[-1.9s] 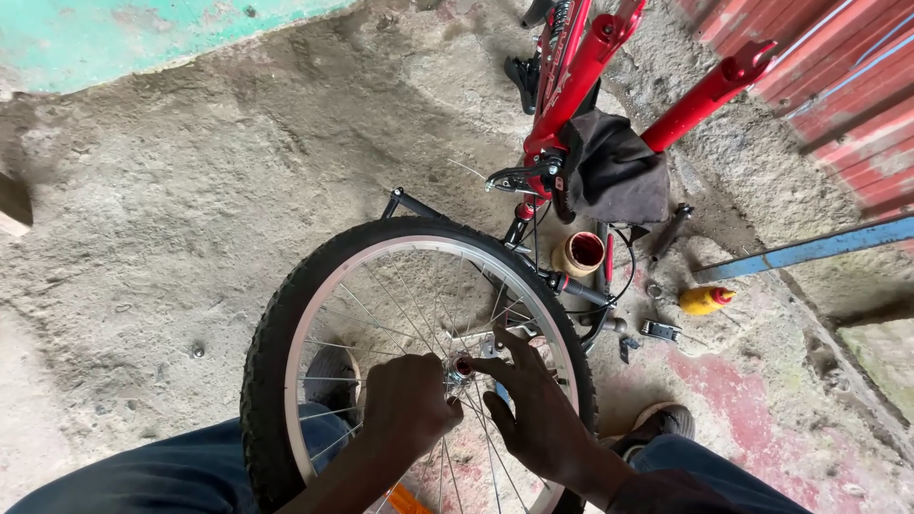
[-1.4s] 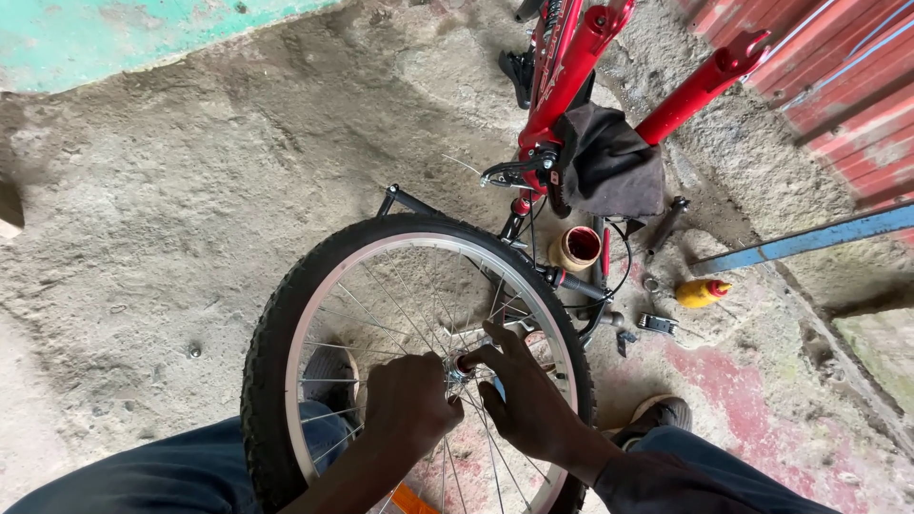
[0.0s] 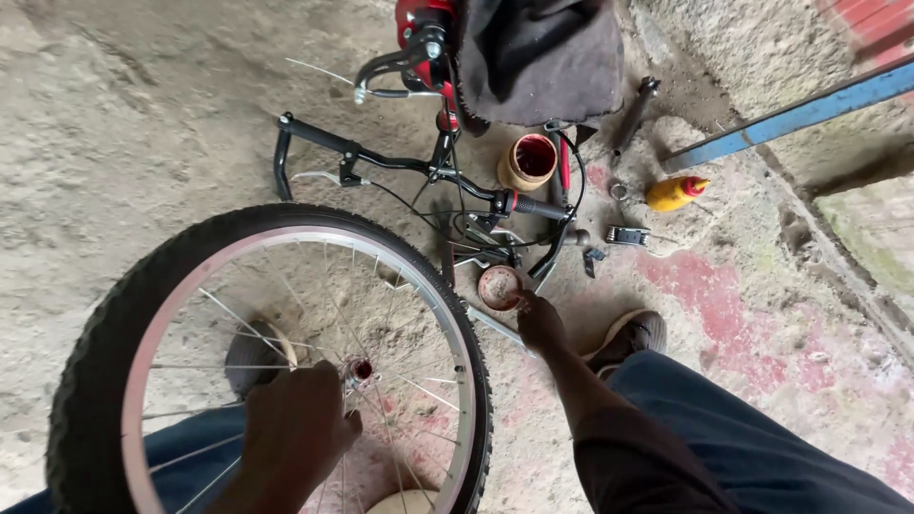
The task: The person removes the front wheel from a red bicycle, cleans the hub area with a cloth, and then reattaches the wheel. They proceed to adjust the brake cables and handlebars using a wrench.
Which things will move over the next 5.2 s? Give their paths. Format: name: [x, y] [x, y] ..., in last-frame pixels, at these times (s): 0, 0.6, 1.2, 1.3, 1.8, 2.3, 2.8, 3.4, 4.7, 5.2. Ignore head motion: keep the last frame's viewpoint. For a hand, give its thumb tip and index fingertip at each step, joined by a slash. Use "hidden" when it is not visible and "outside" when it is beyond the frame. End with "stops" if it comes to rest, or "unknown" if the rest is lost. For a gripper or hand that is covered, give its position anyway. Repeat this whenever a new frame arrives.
bicycle wheel with knobby black tire: [297, 388] [292, 395] [309, 383] [319, 372] [352, 352] [349, 347] [355, 348] [366, 347] stops
left hand: [347, 419]/[319, 404] [350, 424]/[324, 406] [345, 421]/[321, 403] [340, 419]/[318, 400] [316, 436]/[313, 416] [327, 435]/[316, 421] [334, 434]/[322, 418] [351, 441]/[338, 408] [356, 440]/[341, 413] [361, 445]/[344, 414]
right hand: [525, 315]/[513, 295] [511, 319]/[501, 303] [513, 301]/[502, 293] [504, 305]/[499, 298] [418, 418]/[390, 400] [400, 424]/[356, 420] [401, 425]/[356, 420] [418, 440]/[369, 445] [414, 446]/[373, 442] [408, 444]/[357, 415]

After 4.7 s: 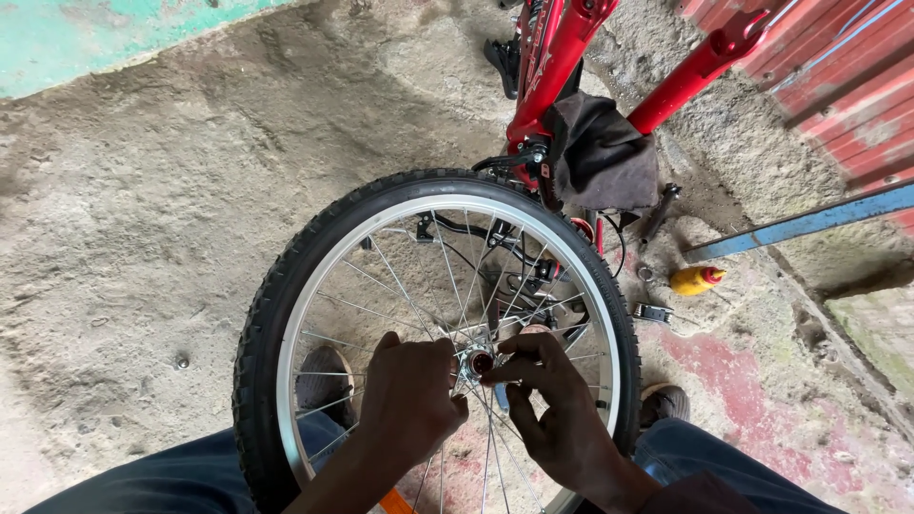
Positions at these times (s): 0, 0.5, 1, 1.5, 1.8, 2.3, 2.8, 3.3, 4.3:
bicycle wheel with knobby black tire: [441, 358] [443, 359] [447, 357] [435, 352] [431, 344] [457, 331] [419, 232] [435, 221] [435, 221]
left hand: [457, 401]/[449, 378] [460, 405]/[450, 380] [461, 401]/[451, 383] [439, 395]/[433, 373] [421, 384]/[411, 371] [402, 384]/[399, 364] [416, 377]/[422, 330] [422, 370]/[422, 312] [599, 191]/[591, 136]
right hand: [511, 397]/[487, 384] [508, 394]/[479, 362] [506, 403]/[477, 361] [591, 302]/[604, 280] [600, 291]/[659, 242] [572, 296]/[614, 224] [449, 241]/[529, 143] [435, 238]/[485, 165] [899, 188]/outside

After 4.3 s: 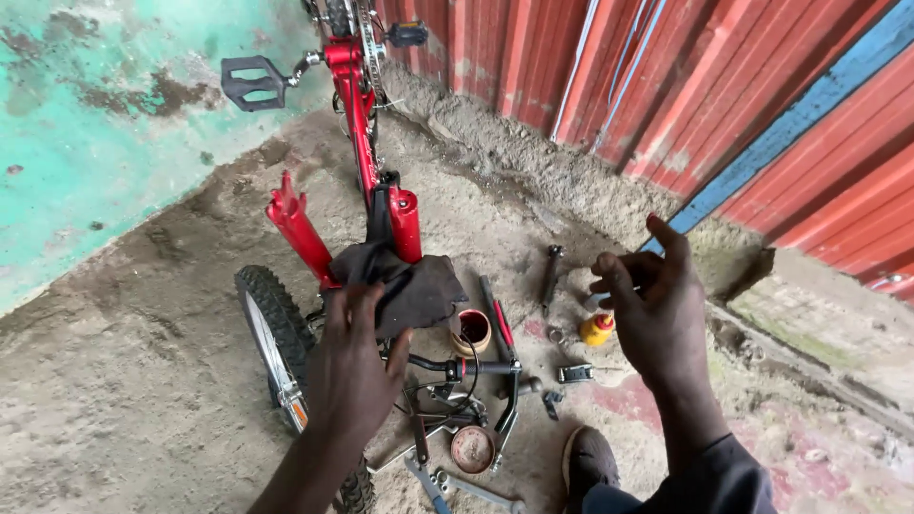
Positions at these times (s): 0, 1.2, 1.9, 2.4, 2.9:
bicycle wheel with knobby black tire: [293, 374] [293, 374] [293, 374] [293, 374] [264, 437]
dark gray cloth: [400, 288] [109, 288] [305, 295] [337, 300] [337, 300]
left hand: [402, 332]/[373, 291] [24, 307]/outside [339, 323]/[302, 304] [259, 298]/[232, 306] [264, 366]/[222, 369]
right hand: [602, 264]/[651, 224] [533, 265]/[581, 228] [500, 280]/[543, 234] [461, 315]/[499, 250] [457, 308]/[497, 246]

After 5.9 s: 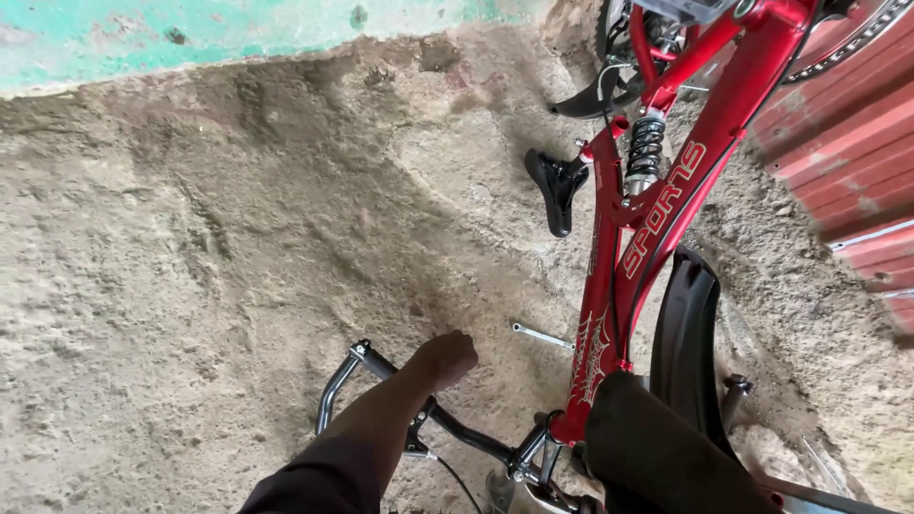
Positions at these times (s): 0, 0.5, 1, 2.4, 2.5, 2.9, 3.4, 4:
left hand: [467, 359]/[461, 366] [445, 323]/[449, 323] [596, 431]/[621, 427] outside outside outside/[535, 479] outside outside

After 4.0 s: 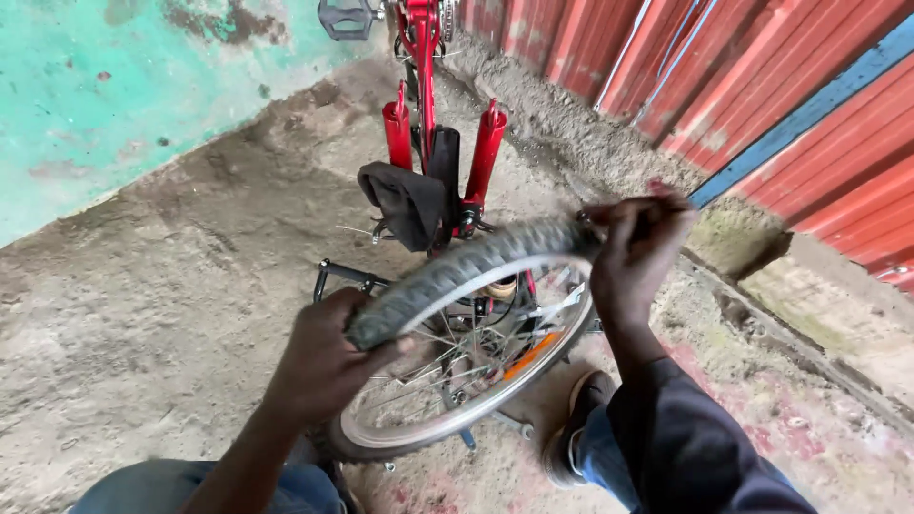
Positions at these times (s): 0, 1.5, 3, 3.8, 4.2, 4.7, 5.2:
bicycle wheel with knobby black tire: [464, 343] [496, 254] [488, 226] [479, 220] [468, 210] stops
left hand: [408, 347]/[381, 327] [342, 307]/[357, 306] [350, 319]/[347, 297] [341, 319]/[337, 292] [326, 311]/[322, 285] stops
right hand: [626, 208]/[651, 188] [555, 292]/[584, 263] [552, 263]/[583, 239] [546, 251]/[592, 220] [521, 267]/[568, 219] [507, 271]/[562, 219] [510, 277]/[540, 232]

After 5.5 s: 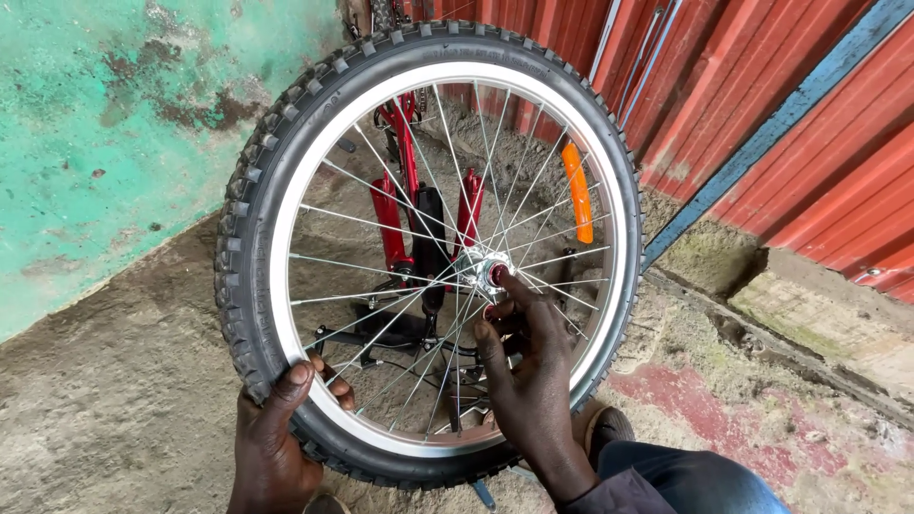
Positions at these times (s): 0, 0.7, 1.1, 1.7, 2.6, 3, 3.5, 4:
bicycle wheel with knobby black tire: [440, 261] [441, 261] [438, 259] [430, 414] [349, 396] [338, 377] [345, 354] [356, 340]
left hand: [303, 375]/[310, 352] [301, 375]/[304, 343] [298, 374]/[293, 333] [347, 447]/[328, 421] [291, 368]/[327, 348] [318, 348]/[341, 330] [379, 342]/[378, 311] [391, 295]/[386, 291]
right hand: [477, 327]/[498, 279] [453, 338]/[501, 265] [474, 341]/[489, 282] [700, 260]/[689, 232] [628, 262]/[619, 257] [616, 266]/[614, 256] [606, 266]/[605, 257] [694, 250]/[678, 240]

